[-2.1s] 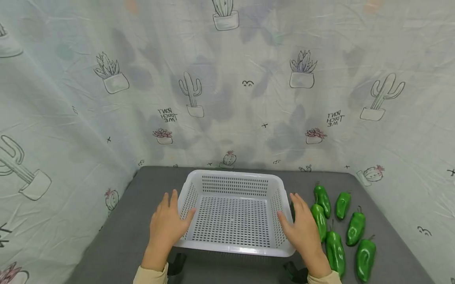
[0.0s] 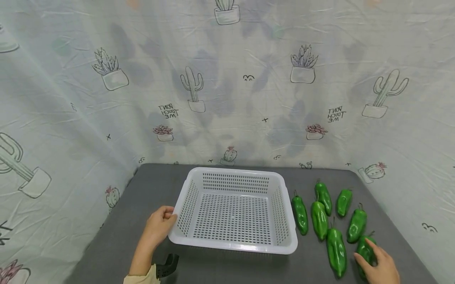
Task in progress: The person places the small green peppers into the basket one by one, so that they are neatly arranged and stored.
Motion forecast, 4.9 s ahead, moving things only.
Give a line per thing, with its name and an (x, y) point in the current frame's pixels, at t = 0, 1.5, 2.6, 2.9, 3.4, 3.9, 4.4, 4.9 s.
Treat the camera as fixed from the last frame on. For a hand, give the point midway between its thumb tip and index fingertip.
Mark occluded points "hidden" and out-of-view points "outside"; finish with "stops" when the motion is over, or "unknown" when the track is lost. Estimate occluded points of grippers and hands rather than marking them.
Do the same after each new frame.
small green pepper: (365, 254) hidden (369, 244) (356, 231) (322, 204) (292, 182) (256, 177) (228, 181)

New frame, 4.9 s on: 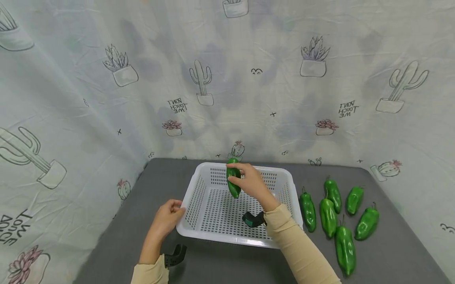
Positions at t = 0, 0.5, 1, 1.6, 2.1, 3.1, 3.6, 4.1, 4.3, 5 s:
small green pepper: (234, 177) (213, 190) (210, 200) (208, 209) (208, 210) (211, 207) stops
right hand: (225, 173) (204, 186) (201, 197) (201, 206) (200, 206) (221, 183) (244, 171) (281, 163) (298, 163) (360, 186)

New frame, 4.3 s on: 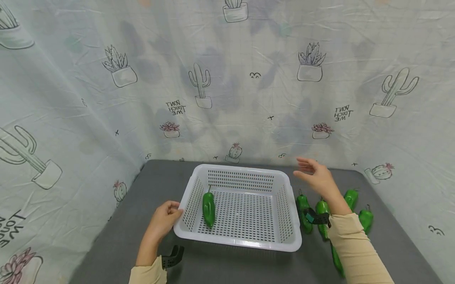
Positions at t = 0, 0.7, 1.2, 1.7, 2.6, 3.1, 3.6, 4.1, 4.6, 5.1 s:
small green pepper: (365, 222) (365, 222) (365, 222) (362, 224) (360, 225) (361, 226) (366, 218) (360, 202) (345, 189) (319, 182)
right hand: (296, 165) (355, 188) (373, 209) (365, 216) (357, 214) (359, 214) (364, 206) (357, 192) (342, 181) (314, 175)

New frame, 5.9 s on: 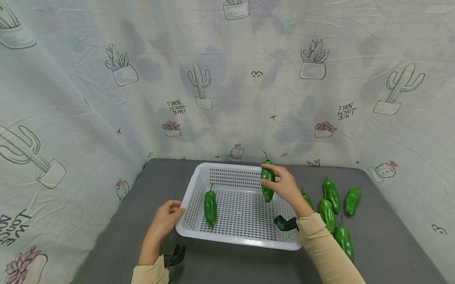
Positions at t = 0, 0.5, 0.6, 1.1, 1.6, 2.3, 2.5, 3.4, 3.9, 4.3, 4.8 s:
small green pepper: (267, 181) (246, 185) (243, 187) (228, 195) (224, 202) (222, 207) stops
right hand: (260, 173) (237, 178) (233, 180) (217, 189) (212, 198) (209, 204) (209, 205) (209, 206) (210, 203) (216, 198) (233, 190)

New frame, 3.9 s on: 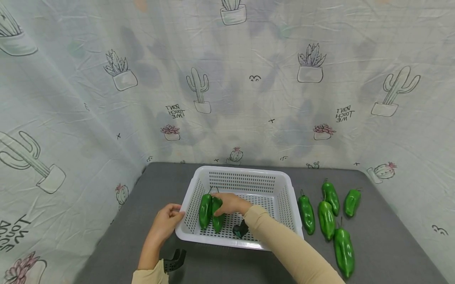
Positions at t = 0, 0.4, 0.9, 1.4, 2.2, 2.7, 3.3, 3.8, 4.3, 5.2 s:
right hand: (210, 206) (216, 201) (232, 192) (257, 181) (315, 188) (340, 214) (339, 231) (332, 233) (333, 234) (337, 232)

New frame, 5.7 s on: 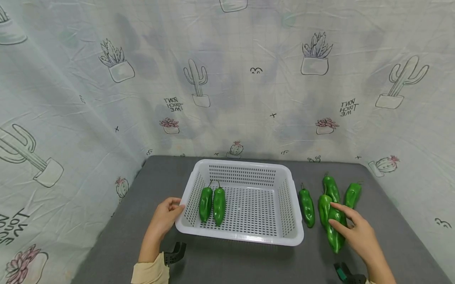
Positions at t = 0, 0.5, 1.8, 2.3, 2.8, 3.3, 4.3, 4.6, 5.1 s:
long green pepper: (336, 229) (313, 207) (243, 184) (237, 194) (234, 200) (231, 203) stops
right hand: (329, 212) (307, 193) (233, 174) (226, 185) (222, 193) (220, 197) (218, 199) (218, 199) (225, 188)

